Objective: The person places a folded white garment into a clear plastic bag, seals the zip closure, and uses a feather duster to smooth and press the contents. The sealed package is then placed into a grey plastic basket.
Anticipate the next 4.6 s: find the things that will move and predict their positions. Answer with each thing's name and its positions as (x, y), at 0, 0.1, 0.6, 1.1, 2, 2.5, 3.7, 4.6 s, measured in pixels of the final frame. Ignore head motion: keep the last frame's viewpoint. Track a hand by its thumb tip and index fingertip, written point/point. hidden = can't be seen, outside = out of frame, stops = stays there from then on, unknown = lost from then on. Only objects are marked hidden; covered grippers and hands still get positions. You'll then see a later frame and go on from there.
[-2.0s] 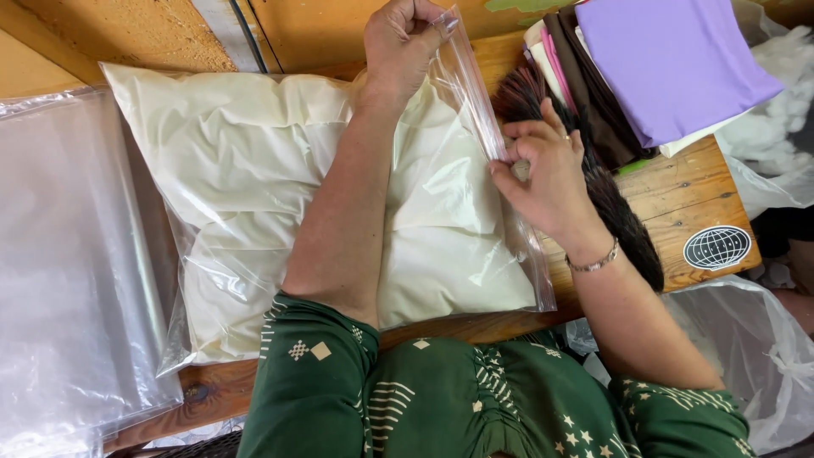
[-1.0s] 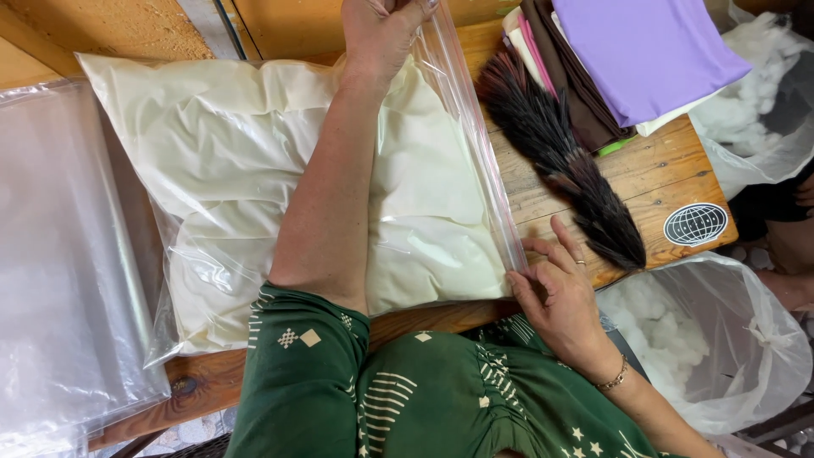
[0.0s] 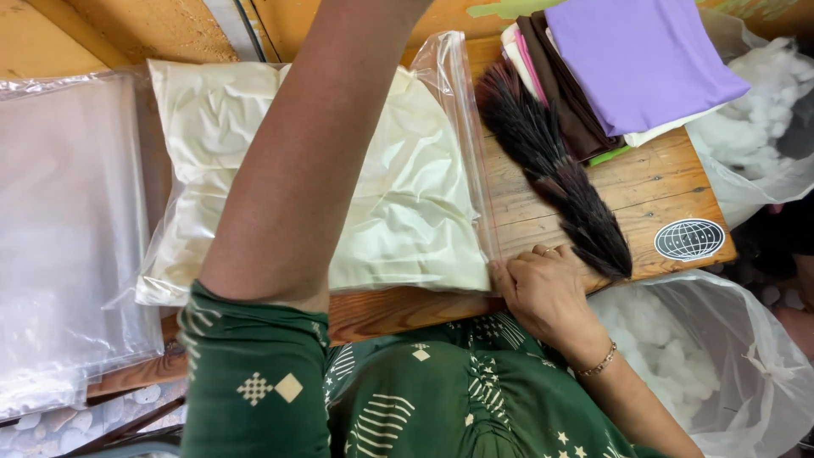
white cushion in clear zip bag: (333, 181) (324, 181) (309, 196) (307, 192) (317, 180) (326, 182) (311, 172) (295, 214)
dark feather duster: (555, 168) (555, 168) (559, 100) (460, 106) (360, 247) (391, 215) (564, 182) (564, 182)
right hand: (494, 266)/(516, 287) (495, 271)/(519, 285) (590, 203)/(596, 173) (510, 159)/(500, 137) (476, 278)/(451, 257) (502, 276)/(481, 252) (474, 255)/(471, 247) (438, 227)/(436, 229)

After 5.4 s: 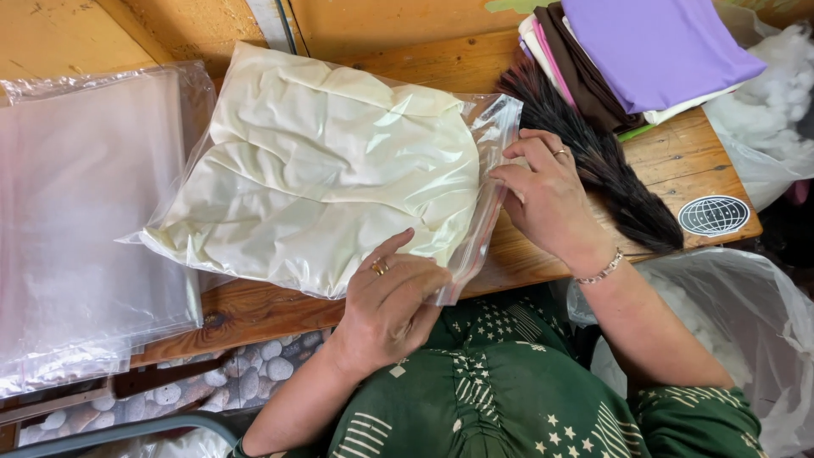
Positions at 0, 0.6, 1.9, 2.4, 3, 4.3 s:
white cushion in clear zip bag: (333, 178) (343, 169) (387, 183) (393, 178) (389, 176) (396, 180)
dark feather duster: (598, 159) (598, 159) (700, 96) (365, 252) (300, 226) (549, 115)
left hand: (446, 287)/(451, 282) (456, 260)/(458, 255) (548, 266)/(565, 233) (396, 232)/(349, 202) (400, 233)/(370, 215) (334, 192)/(292, 184)
right hand: (500, 191)/(492, 182) (473, 225)/(474, 228) (686, 193)/(691, 187) (476, 263)/(436, 242) (420, 227)/(377, 210) (558, 173)/(569, 154)

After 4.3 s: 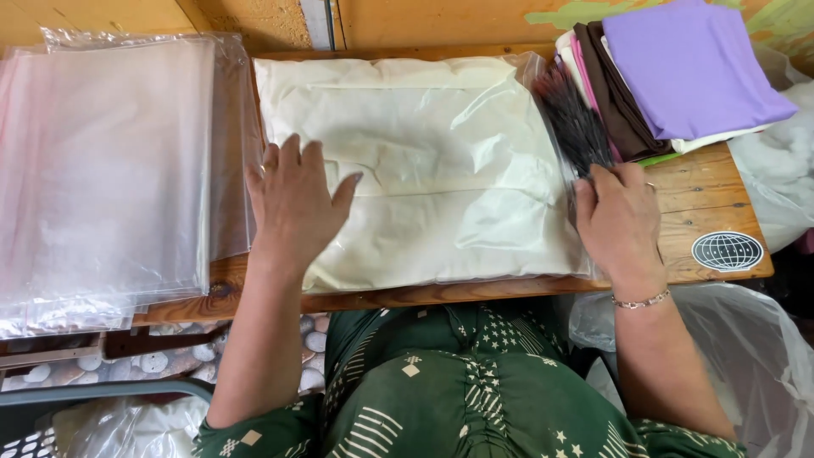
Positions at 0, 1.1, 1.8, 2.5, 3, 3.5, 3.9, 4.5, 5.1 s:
white cushion in clear zip bag: (420, 172) (438, 168) (431, 172) (428, 169) (439, 165) (438, 165) (441, 163) (433, 145) (463, 163)
dark feather duster: (579, 127) (610, 202) (718, 135) (372, 208) (460, 149) (555, 131) (546, 122) (496, 59) (425, 182)
left hand: (357, 176)/(316, 164) (240, 185)/(276, 182) (423, 216)/(384, 150) (423, 235)/(350, 160) (432, 225)/(371, 156) (442, 212)/(400, 154) (446, 240)/(407, 181) (434, 217)/(422, 222) (450, 226)/(424, 182)
right hand: (580, 185)/(594, 168) (650, 168)/(638, 160) (683, 229)/(695, 199) (429, 245)/(416, 229) (528, 234)/(517, 197) (589, 221)/(584, 190) (590, 200)/(588, 181) (576, 116)/(571, 96) (518, 213)/(493, 189)

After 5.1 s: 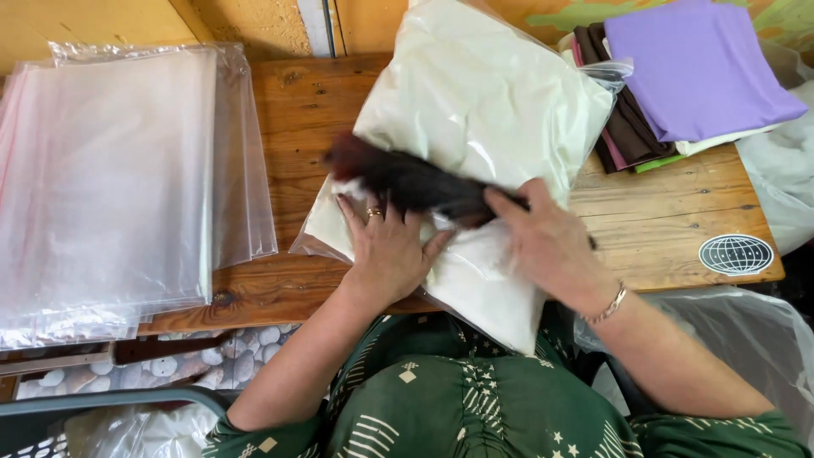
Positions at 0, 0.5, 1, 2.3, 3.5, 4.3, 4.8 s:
white cushion in clear zip bag: (464, 165) (464, 164) (455, 163) (455, 165) (506, 194) (456, 158) (440, 148)
dark feather duster: (426, 184) (419, 216) (451, 227) (577, 126) (456, 108) (495, 111) (490, 149)
left hand: (452, 229)/(425, 185) (443, 262)/(412, 219) (433, 200)/(378, 135) (425, 198)/(379, 148) (474, 255)/(465, 220) (426, 248)/(456, 207) (449, 237)/(393, 166)
right hand: (520, 216)/(495, 191) (517, 250)/(488, 225) (535, 257)/(516, 227) (608, 212)/(606, 192) (529, 196)/(511, 160) (586, 195)/(592, 159) (563, 233)/(544, 197)

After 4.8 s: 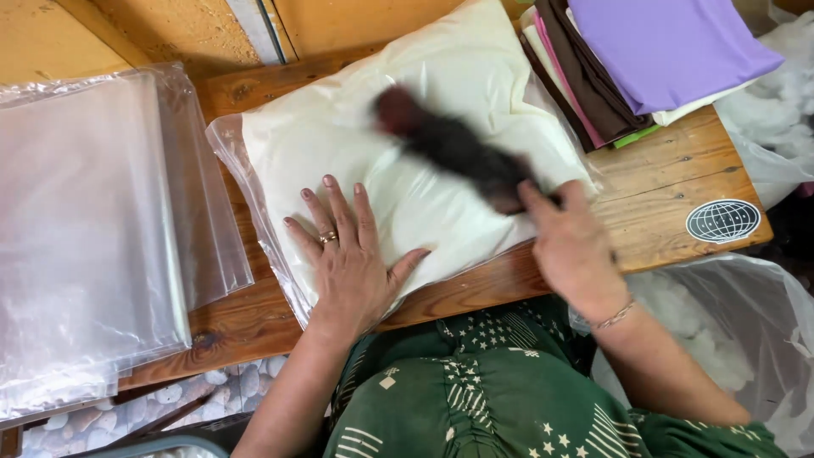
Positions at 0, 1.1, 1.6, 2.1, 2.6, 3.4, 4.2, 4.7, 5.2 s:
white cushion in clear zip bag: (407, 159) (416, 173) (420, 164) (415, 166) (426, 173) (444, 96) (384, 139) (399, 138) (380, 141)
dark feather duster: (460, 150) (387, 129) (412, 222) (436, 200) (542, 32) (682, 111) (448, 96) (407, 76) (505, 63)
left hand: (430, 250)/(360, 185) (439, 278)/(403, 204) (435, 276)/(400, 217) (406, 243)/(340, 186) (305, 158)/(234, 157) (268, 227)/(259, 190) (431, 245)/(403, 184) (430, 242)/(425, 190) (407, 221)/(366, 155)
right hand: (546, 227)/(522, 193) (482, 166)/(464, 141) (531, 249)/(502, 222) (537, 240)/(518, 213) (526, 69)/(537, 75) (701, 55)/(658, 67) (513, 175)/(486, 146) (468, 136)/(451, 116) (551, 145)/(539, 112)

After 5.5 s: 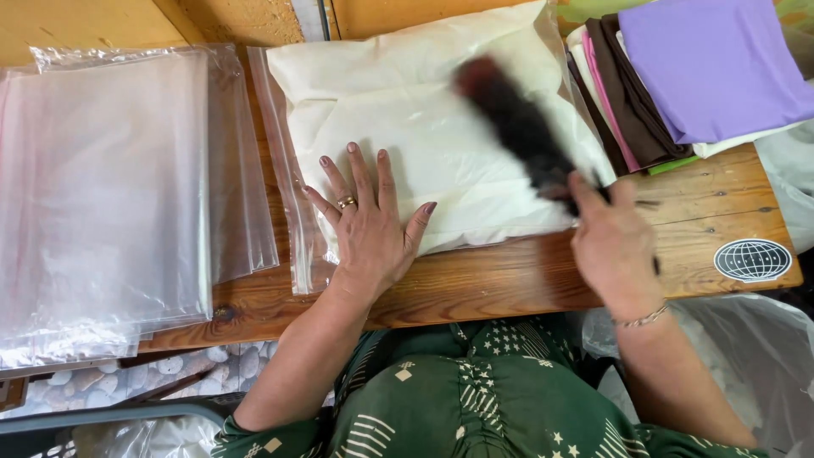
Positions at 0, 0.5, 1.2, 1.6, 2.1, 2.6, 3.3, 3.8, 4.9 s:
white cushion in clear zip bag: (426, 137) (426, 137) (439, 171) (429, 174) (443, 173) (435, 170) (433, 176) (420, 174) (378, 191)
dark feather duster: (524, 134) (552, 144) (572, 145) (530, 96) (484, 108) (473, 184) (603, 135) (492, 106) (580, 136)
left hand: (430, 205)/(381, 150) (436, 206)/(386, 150) (464, 249)/(435, 203) (455, 203)/(404, 133) (456, 209)/(414, 143) (452, 219)/(421, 162) (459, 212)/(415, 146) (455, 208)/(413, 148) (347, 270)/(319, 306)
right hand: (588, 212)/(568, 182) (605, 224)/(594, 194) (625, 240)/(636, 210) (584, 175)/(575, 145) (551, 182)/(536, 150) (560, 251)/(540, 219) (637, 220)/(630, 194) (555, 170)/(543, 147) (565, 185)/(567, 147)

